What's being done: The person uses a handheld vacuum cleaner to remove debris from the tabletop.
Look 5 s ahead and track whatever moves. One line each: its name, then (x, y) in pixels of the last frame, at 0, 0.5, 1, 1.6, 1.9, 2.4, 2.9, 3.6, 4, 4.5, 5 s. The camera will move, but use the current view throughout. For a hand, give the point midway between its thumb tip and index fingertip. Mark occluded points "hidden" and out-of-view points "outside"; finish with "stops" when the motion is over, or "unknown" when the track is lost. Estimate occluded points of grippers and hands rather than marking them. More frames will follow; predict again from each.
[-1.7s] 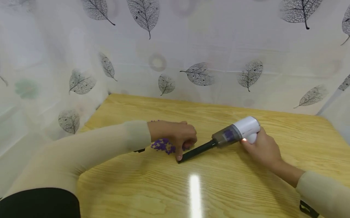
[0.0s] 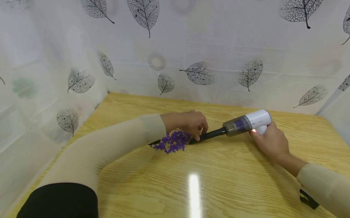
white handheld vacuum cleaner with black nozzle: (239, 126) (238, 121) (237, 116) (247, 115) (248, 115) (248, 115) (255, 115) (259, 116) (254, 114) (246, 114) (246, 111)
left hand: (201, 139) (200, 134) (200, 128) (208, 127) (209, 126) (210, 126) (216, 125) (215, 128) (212, 125) (207, 128) (207, 125)
right hand: (258, 129) (256, 125) (256, 120) (264, 119) (265, 118) (266, 118) (273, 119) (277, 119) (272, 116) (263, 115) (263, 114)

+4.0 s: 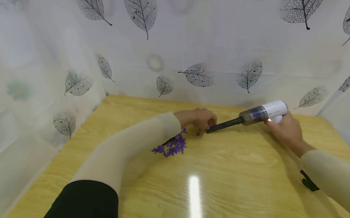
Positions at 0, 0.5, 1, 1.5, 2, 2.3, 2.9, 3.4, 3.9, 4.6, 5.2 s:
white handheld vacuum cleaner with black nozzle: (254, 116) (246, 115) (246, 113) (253, 113) (251, 114) (247, 113) (236, 112) (230, 111) (226, 111) (219, 110) (214, 109)
left hand: (211, 128) (206, 130) (206, 127) (210, 128) (207, 128) (204, 127) (198, 129) (194, 129) (190, 128) (183, 128) (178, 126)
right hand: (272, 118) (263, 117) (263, 116) (269, 116) (268, 117) (264, 115) (253, 113) (248, 112) (244, 111) (237, 111) (232, 110)

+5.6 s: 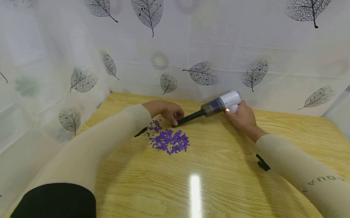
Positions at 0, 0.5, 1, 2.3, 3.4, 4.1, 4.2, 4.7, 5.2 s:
white handheld vacuum cleaner with black nozzle: (214, 107) (208, 106) (203, 107) (200, 107) (202, 106) (196, 107) (195, 107) (191, 107) (183, 107)
left hand: (178, 123) (173, 122) (168, 125) (165, 124) (168, 122) (161, 125) (161, 125) (156, 125) (150, 124)
right hand: (232, 108) (227, 108) (222, 108) (217, 109) (221, 108) (214, 108) (213, 108) (208, 108) (202, 108)

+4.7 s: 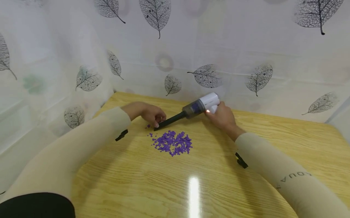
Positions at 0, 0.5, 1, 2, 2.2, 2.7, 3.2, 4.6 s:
white handheld vacuum cleaner with black nozzle: (195, 109) (187, 109) (206, 109) (193, 106) (193, 107) (198, 109) (193, 111) (236, 120)
left hand: (159, 125) (154, 125) (172, 123) (160, 120) (160, 122) (164, 128) (158, 131) (200, 142)
right hand: (212, 110) (206, 110) (225, 112) (212, 108) (212, 108) (217, 109) (211, 110) (252, 120)

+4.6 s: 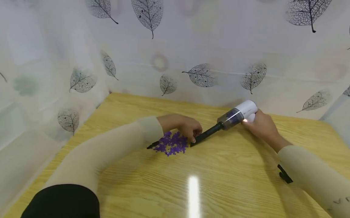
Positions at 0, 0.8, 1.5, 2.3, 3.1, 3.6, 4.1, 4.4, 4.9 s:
white handheld vacuum cleaner with black nozzle: (231, 119) (223, 113) (219, 111) (217, 115) (213, 120) (211, 116) (209, 112) (206, 111) (204, 111)
left hand: (195, 141) (189, 132) (185, 129) (185, 138) (182, 145) (178, 138) (175, 131) (172, 129) (171, 129)
right hand: (246, 119) (241, 114) (236, 113) (234, 114) (228, 117) (228, 115) (226, 113) (224, 112) (222, 112)

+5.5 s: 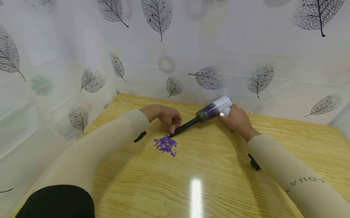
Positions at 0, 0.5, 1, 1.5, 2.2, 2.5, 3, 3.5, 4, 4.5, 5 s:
white handheld vacuum cleaner with black nozzle: (208, 113) (214, 115) (212, 118) (211, 121) (205, 117) (201, 116) (198, 115) (194, 116) (199, 118) (209, 120) (215, 123)
left hand: (175, 131) (181, 135) (181, 140) (179, 143) (173, 136) (170, 135) (166, 134) (164, 135) (171, 141) (178, 148) (183, 149)
right hand: (226, 114) (231, 116) (229, 118) (227, 120) (222, 117) (219, 116) (216, 115) (212, 115) (216, 116) (225, 119) (231, 120)

